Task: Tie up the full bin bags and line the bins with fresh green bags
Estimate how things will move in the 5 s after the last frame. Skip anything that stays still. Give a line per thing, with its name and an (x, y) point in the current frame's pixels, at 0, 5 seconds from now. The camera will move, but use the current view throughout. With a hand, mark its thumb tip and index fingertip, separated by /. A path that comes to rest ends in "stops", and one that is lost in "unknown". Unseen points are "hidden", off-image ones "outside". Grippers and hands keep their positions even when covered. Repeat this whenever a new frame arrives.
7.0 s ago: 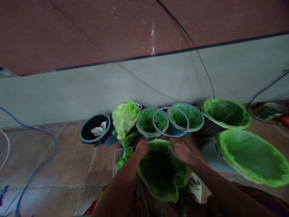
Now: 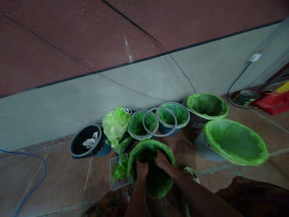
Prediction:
green bin bag: (152, 167) (160, 163)
left hand: (146, 162)/(139, 158) (139, 156)/(139, 152)

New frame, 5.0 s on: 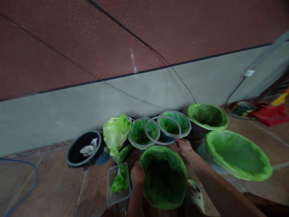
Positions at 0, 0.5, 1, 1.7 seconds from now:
left hand: (140, 166)/(140, 162) (150, 163)/(149, 154) (136, 159)/(138, 160) (138, 171)/(138, 168)

